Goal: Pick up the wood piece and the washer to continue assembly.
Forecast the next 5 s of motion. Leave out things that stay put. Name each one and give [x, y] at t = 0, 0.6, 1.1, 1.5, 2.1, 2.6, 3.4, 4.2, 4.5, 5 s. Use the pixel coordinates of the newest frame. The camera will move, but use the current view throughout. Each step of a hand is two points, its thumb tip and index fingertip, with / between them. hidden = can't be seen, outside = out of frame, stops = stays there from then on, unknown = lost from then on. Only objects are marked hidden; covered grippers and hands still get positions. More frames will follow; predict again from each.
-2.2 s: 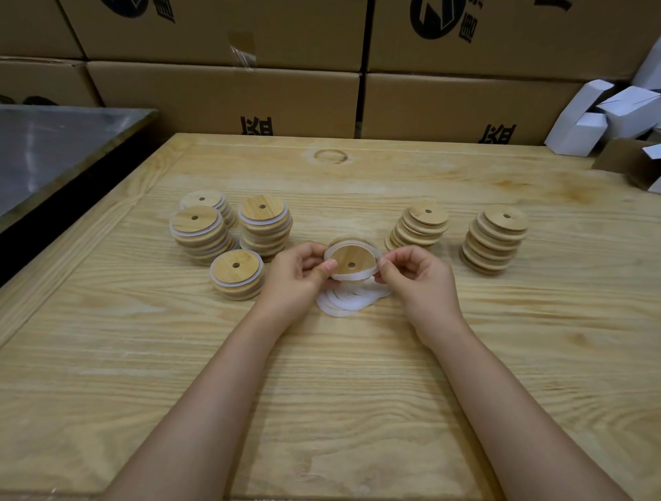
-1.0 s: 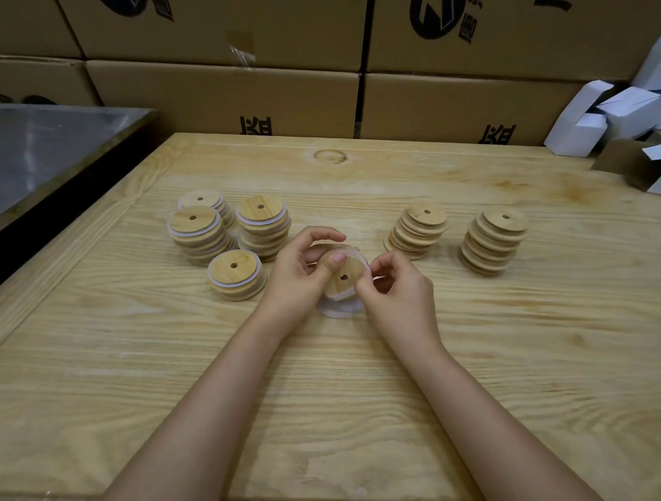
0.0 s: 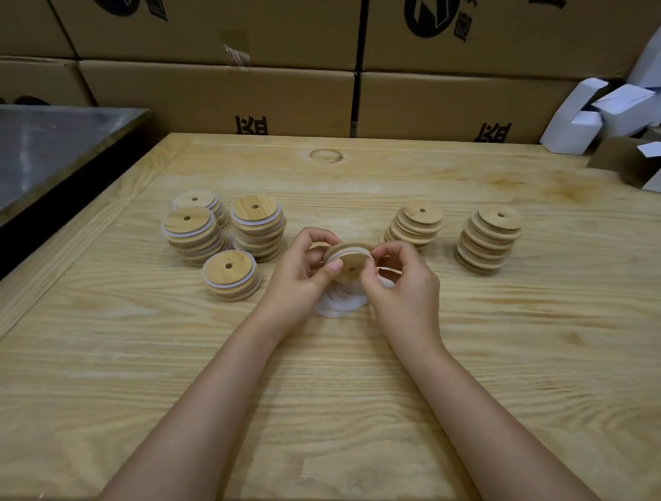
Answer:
round wooden lid with hole: [349, 263] [344, 256] [341, 262] [344, 272] [343, 266] [342, 264] [340, 259] [336, 264] [337, 266] [327, 268]
white silicone washer ring: [350, 264] [345, 258] [342, 264] [345, 273] [344, 267] [343, 265] [341, 260] [338, 265] [338, 267] [328, 270]
left hand: [338, 263]/[340, 244] [331, 256]/[329, 240] [332, 258]/[327, 242] [345, 257]/[348, 245] [333, 258]/[336, 243] [332, 258]/[333, 243] [334, 258]/[336, 239] [330, 256]/[338, 246] [332, 256]/[344, 252] [323, 252]/[341, 253]
right hand: [365, 262]/[370, 254] [369, 257]/[366, 250] [366, 261]/[366, 255] [364, 262]/[363, 259] [366, 259]/[363, 256] [365, 261]/[363, 257] [365, 259]/[372, 262] [362, 260]/[363, 267] [360, 261]/[364, 264] [361, 267]/[353, 261]

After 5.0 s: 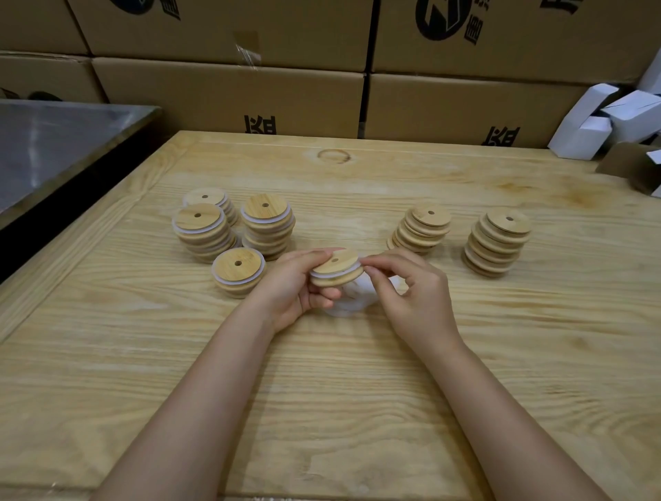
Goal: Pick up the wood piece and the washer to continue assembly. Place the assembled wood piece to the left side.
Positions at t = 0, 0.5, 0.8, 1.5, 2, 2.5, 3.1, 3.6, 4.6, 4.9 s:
round wooden lid with hole: [336, 268] [334, 276] [309, 272] [232, 252] [237, 256] stops
white silicone washer ring: [337, 270] [334, 278] [310, 274] [233, 255] [237, 259] stops
round wooden lid with hole: [508, 220] [508, 220] [508, 220] [508, 220] [508, 220] [508, 220] [498, 228] [404, 226] [330, 252] [335, 256]
left hand: [332, 252]/[350, 253] [330, 264]/[356, 266] [310, 246]/[319, 245] [207, 238]/[216, 227] [221, 234]/[219, 219] [308, 260]/[322, 262] [306, 257]/[318, 260] [309, 235]/[327, 239] [328, 240]/[323, 225] [332, 246]/[330, 228]
right hand: [370, 267]/[362, 261] [373, 268]/[364, 266] [378, 270]/[370, 264] [387, 269]/[379, 261] [426, 252]/[421, 235] [478, 247]/[512, 222] [499, 258]/[508, 227] [428, 245]/[419, 221] [388, 278]/[375, 268] [387, 274]/[385, 259]

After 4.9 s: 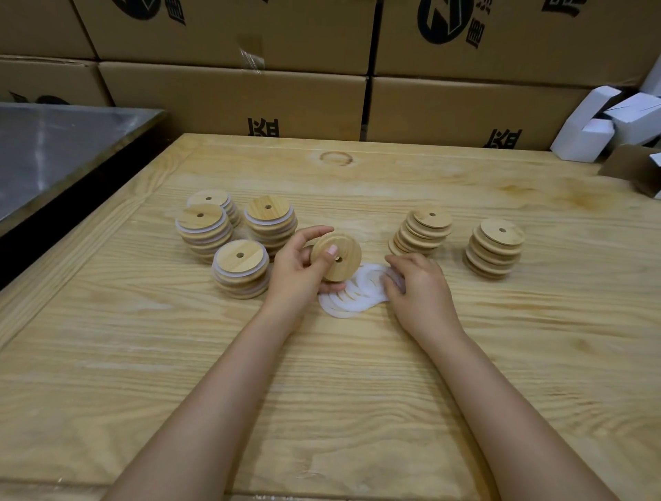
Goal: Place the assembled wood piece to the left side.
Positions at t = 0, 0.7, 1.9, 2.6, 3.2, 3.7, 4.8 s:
round wooden lid with hole: [337, 257] [336, 259] [334, 251] [360, 269] [359, 274] [359, 273] [349, 260]
white silicone washer ring: [378, 279] [375, 284] [370, 278] [361, 273] [360, 276] [359, 276] [351, 264]
left hand: [334, 248]/[332, 230] [332, 246]/[331, 231] [325, 240]/[334, 230] [355, 257]/[352, 258] [350, 258]/[350, 260] [347, 256]/[344, 260] [332, 260]/[336, 246]
right hand: [389, 276]/[386, 260] [393, 272]/[393, 270] [388, 262]/[375, 255] [376, 257]/[377, 255] stops

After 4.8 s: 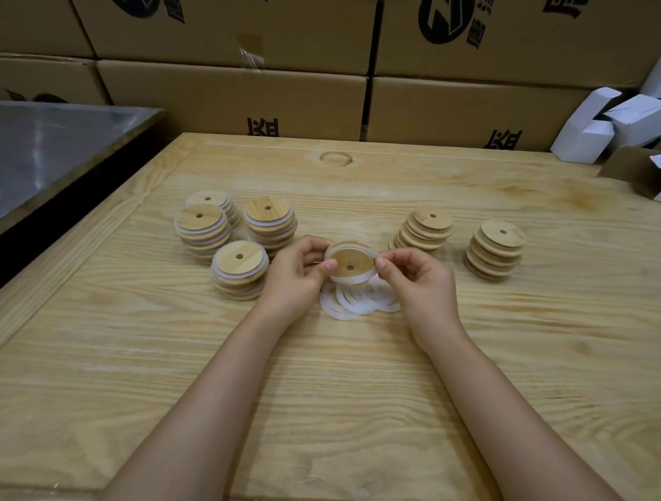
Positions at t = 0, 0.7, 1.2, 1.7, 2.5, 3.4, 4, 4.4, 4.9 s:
round wooden lid with hole: [350, 262] [354, 245] [358, 267] [357, 266] [358, 271] [355, 267] [351, 261] [354, 268] [353, 273]
white silicone washer ring: [351, 265] [351, 246] [357, 267] [357, 268] [358, 272] [356, 268] [354, 262] [356, 266] [355, 272]
left hand: [332, 261]/[337, 247] [339, 253]/[339, 241] [359, 264]/[356, 246] [351, 262]/[351, 247] [352, 259]/[353, 251] [346, 256]/[349, 247] [340, 252]/[341, 242] [341, 255]/[345, 247] [350, 267]/[355, 254]

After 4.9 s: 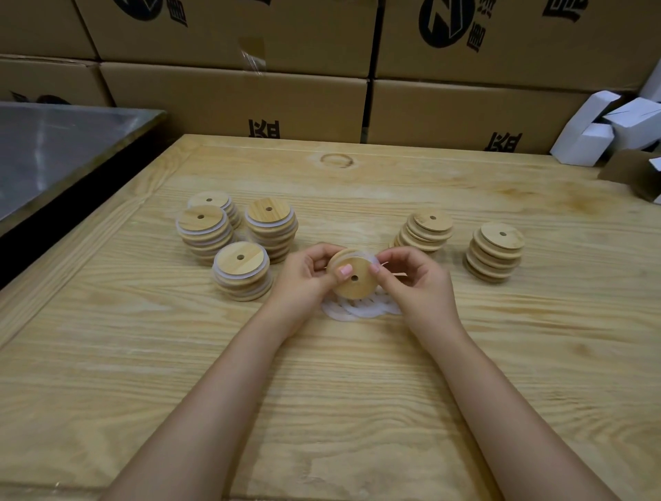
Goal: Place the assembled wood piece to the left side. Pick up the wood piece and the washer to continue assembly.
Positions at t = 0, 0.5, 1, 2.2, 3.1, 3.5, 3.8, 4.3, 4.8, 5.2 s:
round wooden lid with hole: [353, 275] [352, 273] [348, 269] [338, 280] [236, 241] [240, 249] stops
white silicone washer ring: [355, 274] [354, 273] [349, 271] [337, 283] [237, 245] [240, 252] stops
round wooden lid with hole: [501, 237] [501, 237] [501, 237] [501, 237] [501, 237] [501, 237] [501, 237] [499, 241] [490, 234] [367, 263]
left hand: [350, 269]/[356, 255] [348, 268]/[353, 252] [340, 255]/[349, 252] [336, 263]/[356, 266] [219, 215]/[234, 218] [221, 228]/[226, 221] [260, 225]/[266, 220] [326, 275]/[331, 269] [329, 268]/[336, 260] [341, 247]/[348, 288]
right hand: [370, 267]/[375, 262] [372, 264]/[377, 266] [376, 265]/[369, 254] [368, 272]/[364, 277] [378, 270]/[368, 273] [383, 270]/[376, 272] [470, 253]/[490, 226] [474, 260]/[498, 233] [500, 248]/[500, 224] [385, 259]/[371, 246]

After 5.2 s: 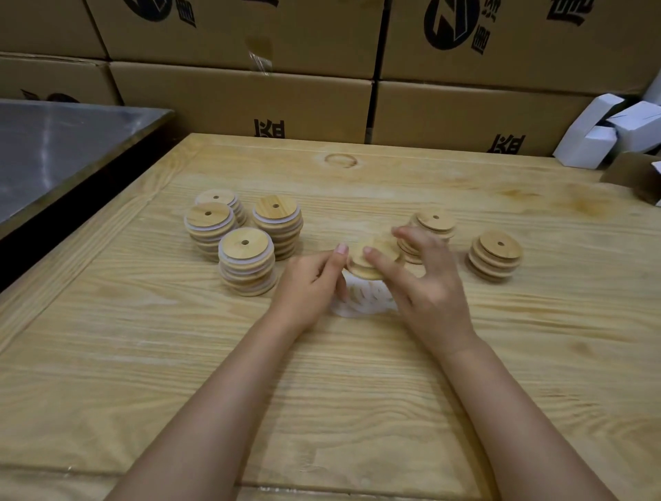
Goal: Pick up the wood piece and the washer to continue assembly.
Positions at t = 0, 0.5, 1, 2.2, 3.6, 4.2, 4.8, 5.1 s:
round wooden lid with hole: [372, 258] [353, 250] [353, 257] [363, 270] [359, 258] [371, 260] [361, 265] [360, 263]
white silicone washer ring: hidden hidden [379, 287] [362, 273] [358, 262] [370, 261] [360, 270] [359, 268]
left hand: [345, 244]/[352, 284] [336, 240]/[350, 248] [342, 249]/[348, 231] [351, 257]/[345, 258] [340, 261]/[349, 248] [354, 266]/[353, 251] [358, 262]/[360, 250] [354, 258]/[356, 247]
right hand: [389, 256]/[375, 244] [400, 263]/[401, 241] [393, 279]/[387, 276] [381, 259]/[381, 257] [383, 265]/[384, 264] [390, 256]/[397, 257] [379, 256]/[383, 257] [381, 256]/[383, 254]

